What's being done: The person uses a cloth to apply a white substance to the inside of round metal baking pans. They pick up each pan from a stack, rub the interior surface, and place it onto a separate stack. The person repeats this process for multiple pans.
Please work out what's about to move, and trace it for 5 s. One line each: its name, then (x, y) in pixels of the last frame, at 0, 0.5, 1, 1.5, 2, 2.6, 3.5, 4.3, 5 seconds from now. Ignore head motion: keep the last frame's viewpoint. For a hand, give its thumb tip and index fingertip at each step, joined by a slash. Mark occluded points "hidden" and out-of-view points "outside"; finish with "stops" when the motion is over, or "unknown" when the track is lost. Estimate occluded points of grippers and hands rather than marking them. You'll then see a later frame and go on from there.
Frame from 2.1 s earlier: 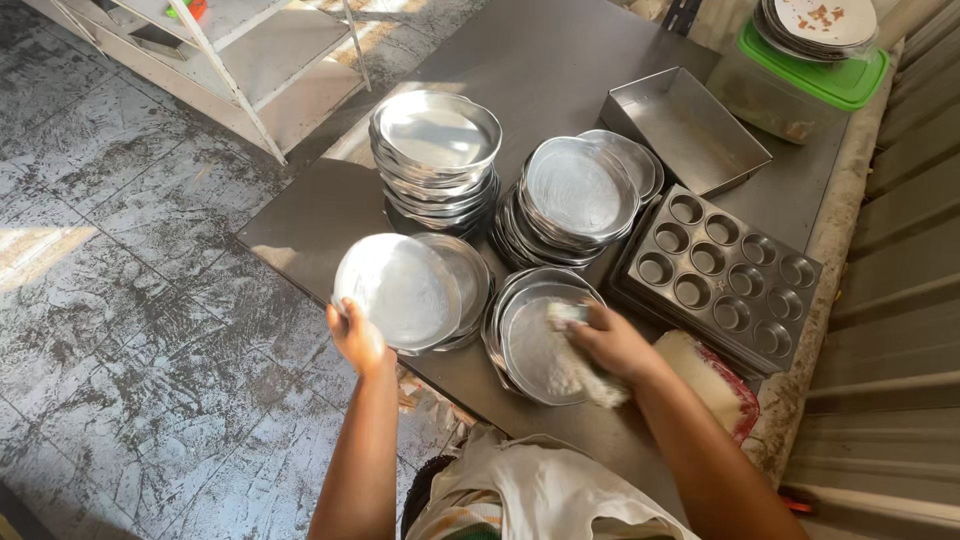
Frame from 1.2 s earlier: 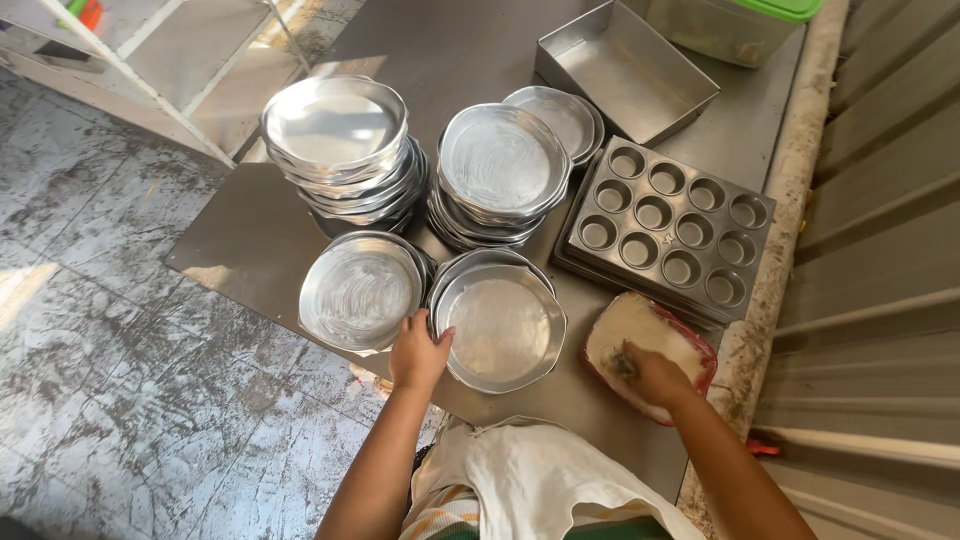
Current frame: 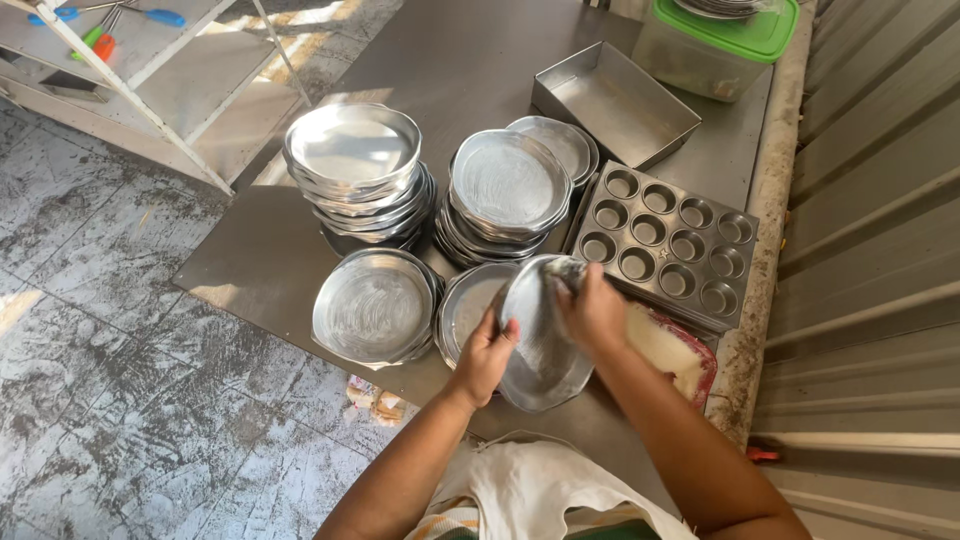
greasy white cloth: (564, 279) (553, 285) (516, 307) (472, 360) (491, 303) (535, 362) (656, 352) (604, 311) (491, 351)
round metal baking pan: (546, 333) (537, 316) (511, 299) (487, 296) (506, 308) (351, 312) (372, 301) stops
round metal baking pan: (480, 312) (480, 312) (480, 312) (480, 312) (480, 312) (480, 312) (537, 314) (538, 328) (491, 291)
left hand: (516, 323)/(515, 289) (498, 316)/(493, 278) (474, 310)/(467, 271) (444, 313)/(439, 274) (463, 326)/(463, 297) (300, 339)/(275, 328) (487, 346)/(458, 325) (489, 321)/(478, 299) (452, 310)/(443, 277)
right hand: (554, 284)/(583, 276) (537, 284)/(568, 278) (517, 304)/(547, 284) (473, 372)/(485, 338) (481, 287)/(513, 266) (517, 345)/(522, 345) (662, 334)/(681, 334) (604, 311)/(623, 304) (495, 353)/(516, 332)

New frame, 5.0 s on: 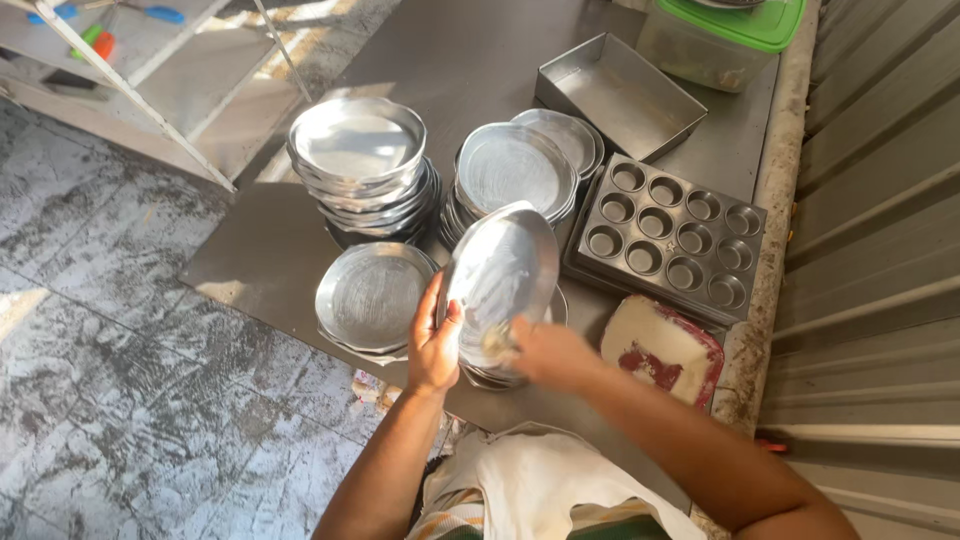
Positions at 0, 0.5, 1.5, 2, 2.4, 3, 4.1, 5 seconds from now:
greasy white cloth: (498, 345) (552, 271) (549, 247) (492, 348) (570, 342) (659, 350) (528, 334) (541, 305)
round metal baking pan: (501, 285) (520, 299) (523, 294) (483, 285) (359, 298) (370, 291) stops
round metal baking pan: (505, 307) (505, 307) (505, 307) (505, 307) (505, 307) (505, 307) (544, 306) (570, 280)
left hand: (460, 304)/(451, 271) (482, 311)/(475, 277) (500, 310)/(490, 274) (454, 306)/(442, 275) (299, 319)/(284, 309) (390, 316)/(375, 310) (497, 300)/(499, 285) (524, 301)/(522, 263)
right hand: (503, 347)/(523, 326) (529, 289)/(557, 271) (537, 257)/(572, 242) (490, 339)/(509, 312) (557, 330)/(553, 321) (654, 354)/(670, 336) (536, 334)/(542, 309) (534, 294)/(569, 273)

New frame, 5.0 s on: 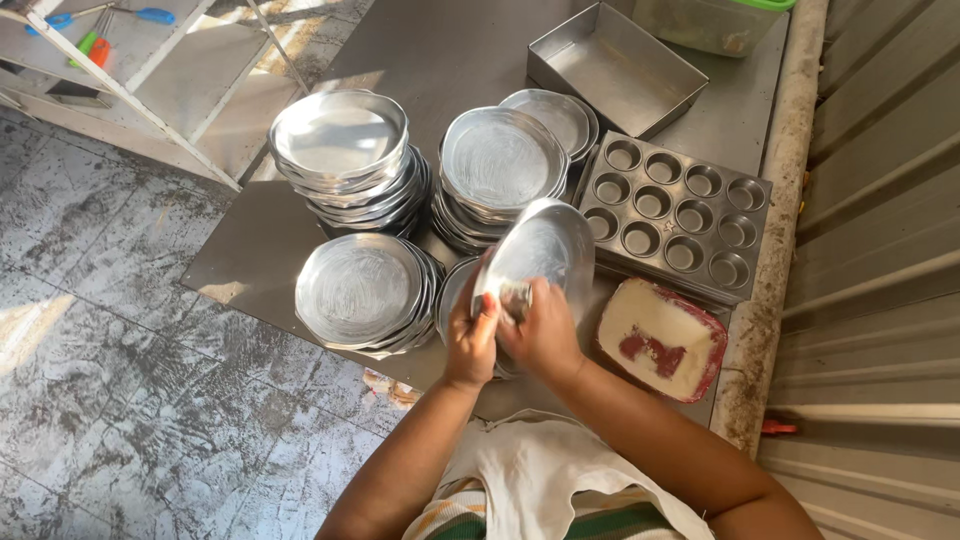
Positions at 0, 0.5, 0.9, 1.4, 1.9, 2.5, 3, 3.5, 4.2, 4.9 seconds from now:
greasy white cloth: (514, 299) (558, 258) (482, 326) (495, 239) (507, 332) (670, 339) (631, 349) (624, 303) (553, 270) (516, 292)
round metal baking pan: (537, 273) (514, 302) (464, 275) (471, 298) (356, 290) (356, 282) stops
round metal baking pan: hidden hidden hidden hidden (494, 314) (494, 314) (501, 309) (491, 324) (523, 321) (532, 273)
left hand: (491, 296)/(491, 257) (472, 307)/(472, 270) (423, 295)/(420, 259) (422, 307)/(420, 269) (300, 310)/(292, 305) (336, 324)/(311, 315) (467, 344)/(441, 332) (440, 341)/(427, 337) (483, 309)/(487, 275) (491, 293)/(493, 256)
right hand: (508, 287)/(542, 265) (531, 264)/(562, 264) (483, 337)/(502, 315) (476, 254)/(509, 245) (498, 323)/(502, 323) (662, 331)/(672, 321) (633, 361)/(639, 344) (621, 318)/(636, 300) (534, 280)/(561, 262) (516, 285)/(545, 264)

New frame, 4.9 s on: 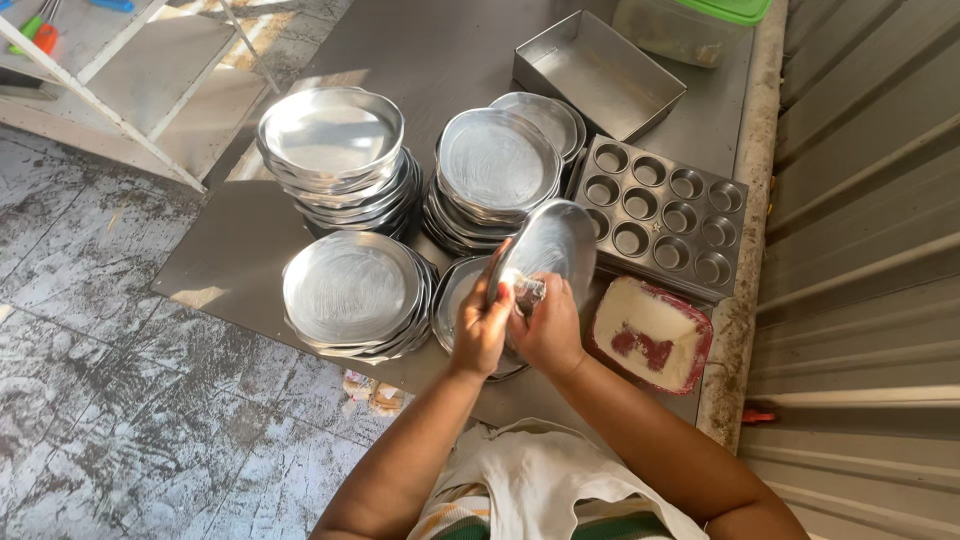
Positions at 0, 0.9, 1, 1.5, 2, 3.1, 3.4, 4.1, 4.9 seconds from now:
greasy white cloth: (525, 289) (498, 329) (545, 284) (533, 273) (568, 336) (639, 335) (610, 304) (516, 329) (504, 305)
round metal baking pan: (543, 270) (502, 273) (510, 283) (503, 285) (362, 289) (347, 282) stops
round metal baking pan: hidden hidden (495, 315) (495, 315) (495, 315) (520, 300) (522, 312) (540, 290) (513, 282)
left hand: (506, 291)/(505, 254) (469, 292)/(466, 259) (489, 315)/(481, 276) (490, 324)/(478, 283) (312, 308)/(291, 294) (475, 341)/(455, 335) (474, 329)/(459, 315) (508, 303)/(510, 281) (474, 314)/(476, 284)
right hand: (525, 283)/(553, 261) (498, 338)/(515, 307) (537, 285)/(562, 271) (517, 270)/(543, 260) (551, 325)/(555, 311) (651, 342)/(647, 324) (609, 307)/(616, 288) (507, 326)/(517, 302) (509, 301)/(537, 271)

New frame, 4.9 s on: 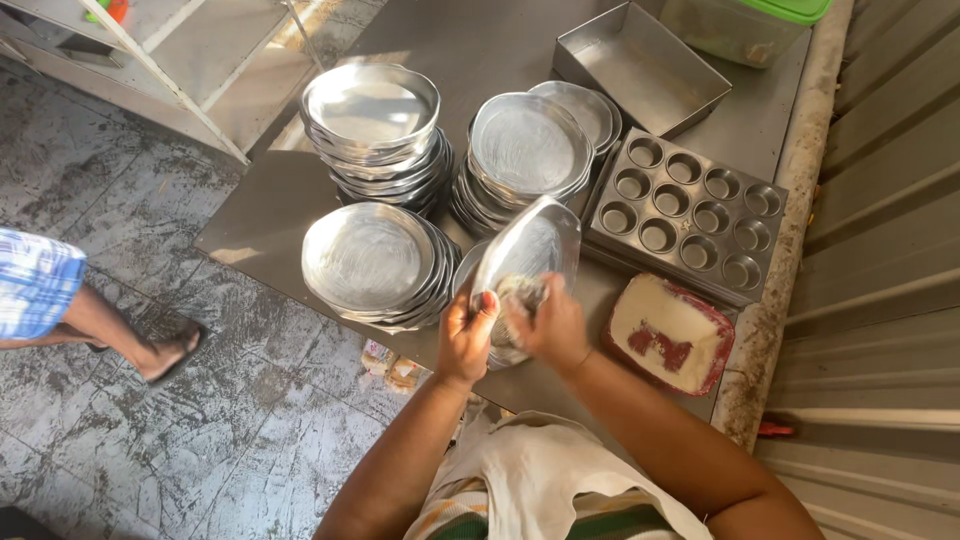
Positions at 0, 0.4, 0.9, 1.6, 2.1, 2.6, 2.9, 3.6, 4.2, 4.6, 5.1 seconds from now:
greasy white cloth: (519, 295) (505, 323) (520, 286) (519, 322) (548, 343) (679, 352) (687, 328) (659, 351) (631, 284) (580, 267) (528, 319)
round metal baking pan: (528, 270) (522, 278) (519, 283) (479, 282) (358, 275) (379, 265) stops
round metal baking pan: hidden hidden hidden hidden (512, 297) (512, 297) (518, 296) (517, 309) (564, 301) (557, 319) (485, 304)
left hand: (487, 299)/(492, 270) (483, 295)/(485, 267) (489, 303)/(484, 270) (453, 305)/(447, 279) (310, 302)/(288, 293) (341, 280)/(294, 281) (500, 327)/(472, 317) (488, 330)/(469, 325) (524, 289)/(522, 270) (524, 314)/(521, 287) (445, 319)/(438, 285)
right hand: (524, 292)/(556, 265) (501, 323)/(518, 291) (514, 272)/(544, 254) (506, 298)/(530, 277) (533, 327)/(537, 323) (679, 323)/(670, 326) (679, 317)/(697, 312) (661, 366)/(659, 346) (625, 284)/(636, 265) (571, 275)/(600, 264) (510, 323)/(534, 305)

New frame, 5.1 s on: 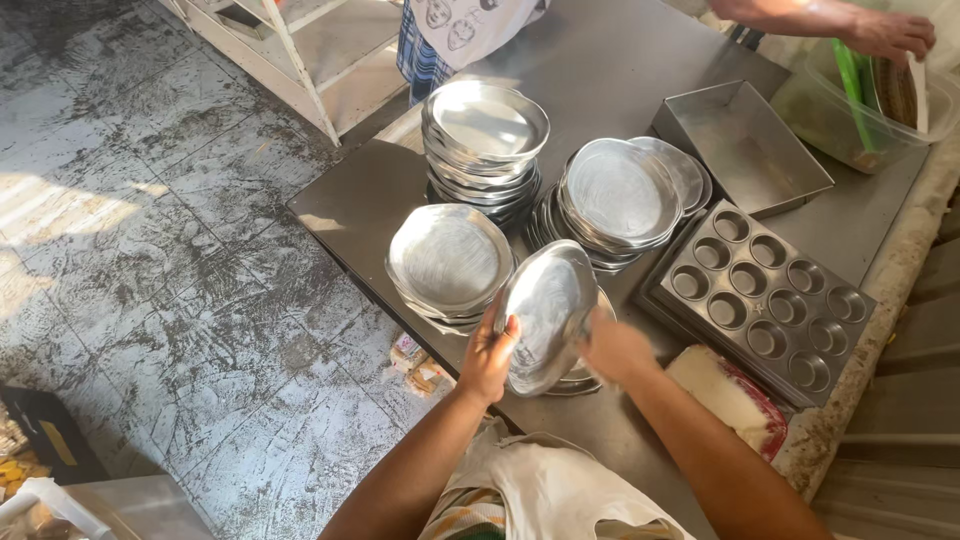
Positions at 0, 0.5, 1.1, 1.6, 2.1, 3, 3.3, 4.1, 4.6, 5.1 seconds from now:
greasy white cloth: (585, 342) (593, 294) (566, 357) (632, 302) (660, 293) (635, 298) (557, 390) (697, 411) (722, 426) (688, 410)
round metal baking pan: (546, 316) (567, 322) (584, 304) (619, 307) (607, 319) (603, 335) (561, 301) (424, 269) (447, 259) (459, 252)
left hand: (515, 319)/(513, 286) (537, 321)/(538, 285) (549, 299)/(554, 269) (589, 315)/(593, 282) (583, 322)/(589, 287) (577, 323)/(582, 291) (539, 313)/(538, 286) (369, 279)/(352, 266) (415, 270)/(395, 258) (542, 347)/(515, 332)
right hand: (567, 341)/(593, 330) (570, 307)/(602, 295) (563, 367)/(577, 335) (616, 313)/(654, 296) (642, 288)/(678, 285) (627, 292)/(664, 282) (543, 373)/(562, 349) (697, 396)/(687, 394) (718, 402)/(722, 391) (682, 422)/(688, 404)

